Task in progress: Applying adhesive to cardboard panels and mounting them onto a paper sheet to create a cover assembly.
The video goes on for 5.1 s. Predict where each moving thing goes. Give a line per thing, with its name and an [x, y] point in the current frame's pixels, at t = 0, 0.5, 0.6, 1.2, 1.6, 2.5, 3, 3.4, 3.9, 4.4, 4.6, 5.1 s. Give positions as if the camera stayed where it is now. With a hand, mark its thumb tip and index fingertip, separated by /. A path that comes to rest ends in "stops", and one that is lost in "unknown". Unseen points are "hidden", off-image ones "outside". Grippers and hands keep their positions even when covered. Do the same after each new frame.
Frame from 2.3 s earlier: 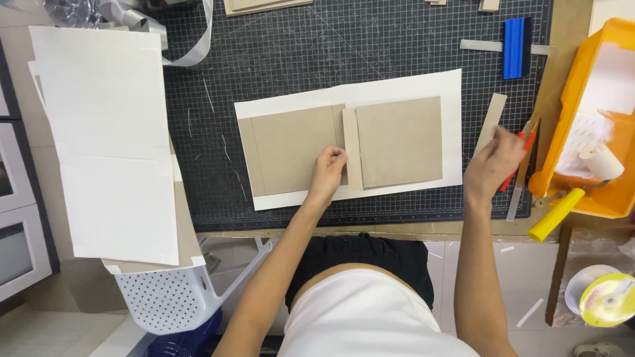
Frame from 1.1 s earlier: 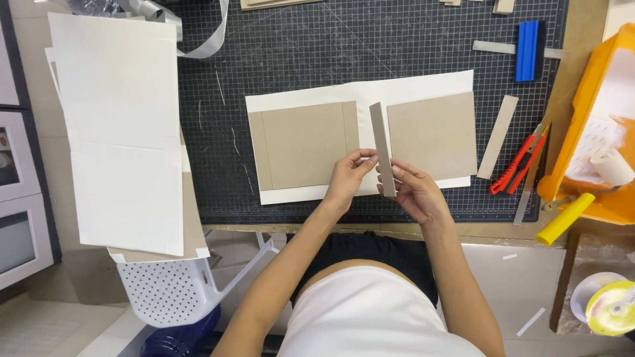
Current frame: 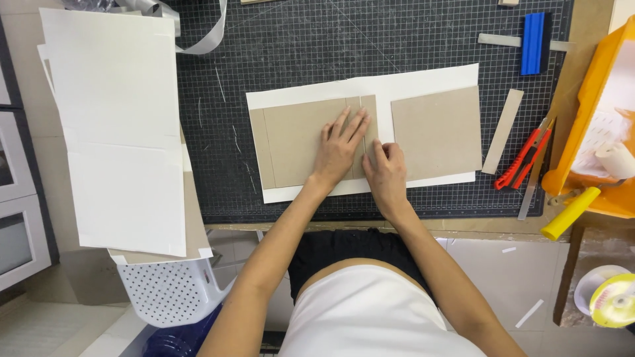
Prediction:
square cardboard panel: [437, 134] [437, 134] [437, 134] [437, 134] [437, 134] [433, 150] [440, 151] [430, 137] [417, 143] stops
left hand: [357, 141]/[370, 118] [353, 138]/[370, 117] [355, 137]/[369, 117] [374, 145]/[371, 116] [376, 146]/[372, 117] [386, 184]/[382, 158] [360, 155]/[376, 150] [377, 139]/[382, 128] [372, 151]/[375, 127] stops
right hand: [368, 155]/[375, 141] [367, 154]/[373, 140] [370, 156]/[373, 139] [371, 170]/[372, 148] [373, 169]/[372, 148] [488, 167]/[480, 147] [482, 157]/[496, 143] [472, 132]/[477, 140] [450, 140]/[464, 136] [453, 136]/[459, 136] stops

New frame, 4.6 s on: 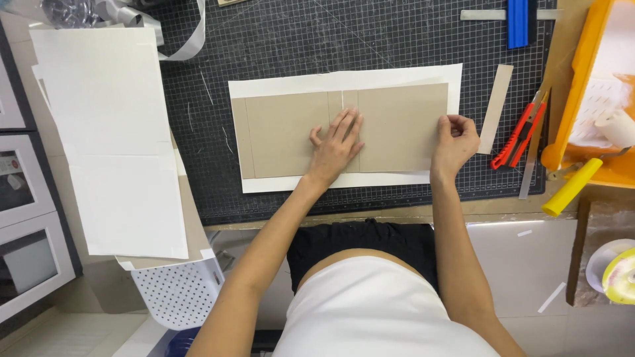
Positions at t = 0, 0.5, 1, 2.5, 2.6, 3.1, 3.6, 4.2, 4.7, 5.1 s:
narrow cardboard strip: [495, 109] [495, 109] [495, 109] [488, 127] [488, 139] [494, 150] [489, 152] [463, 122] [455, 123] [455, 124]
left hand: [365, 143]/[363, 118] [362, 141]/[362, 116] [370, 154]/[368, 132] [440, 123]/[442, 98] [441, 125]/[444, 97] [446, 130]/[443, 99] [447, 130]/[445, 98] [445, 130]/[446, 96] [444, 128]/[452, 98] [443, 127]/[453, 99]
right hand: [443, 118]/[447, 118] [443, 118]/[447, 117] [441, 120]/[448, 118] [486, 140]/[486, 130] [487, 152]/[481, 135] [498, 150]/[480, 145] [472, 166]/[491, 153] [456, 133]/[472, 122] [448, 131]/[464, 117] [447, 130]/[462, 115]

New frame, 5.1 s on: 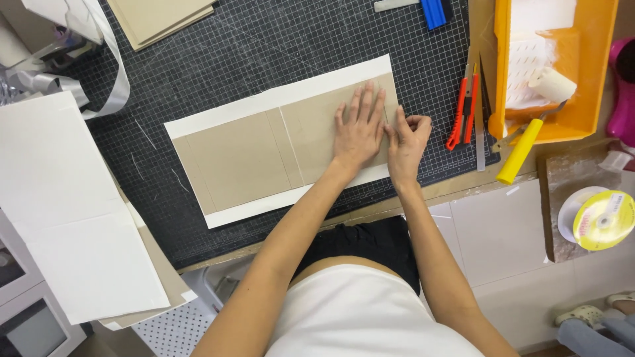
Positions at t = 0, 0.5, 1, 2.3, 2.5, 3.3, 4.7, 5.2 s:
narrow cardboard strip: [299, 145] [299, 145] [299, 145] [299, 145] [299, 145] [299, 145] [300, 142] [337, 199]
square cardboard panel: [344, 129] [344, 129] [344, 129] [344, 129] [344, 129] [344, 129] [345, 130] [377, 185]
narrow cardboard strip: [391, 117] [395, 116] [394, 114] [391, 114] [391, 114] [391, 114] [384, 124] [415, 175]
white paper sheet with mounted cardboard: [292, 146] [292, 146] [292, 146] [292, 146] [292, 146] [292, 146] [295, 143] [331, 200]
left hand: [383, 121]/[386, 92] [385, 119]/[388, 91] [392, 124]/[388, 89] [307, 147]/[289, 111] [307, 148]/[289, 111] [306, 148]/[290, 112] [232, 158]/[198, 142] [249, 269]/[258, 246]
right hand: [387, 124]/[397, 106] [401, 145]/[406, 114] [392, 154]/[401, 112] [357, 166]/[380, 141] [358, 167]/[377, 143] [361, 166]/[378, 144] [326, 157]/[331, 124] [396, 226]/[373, 217]

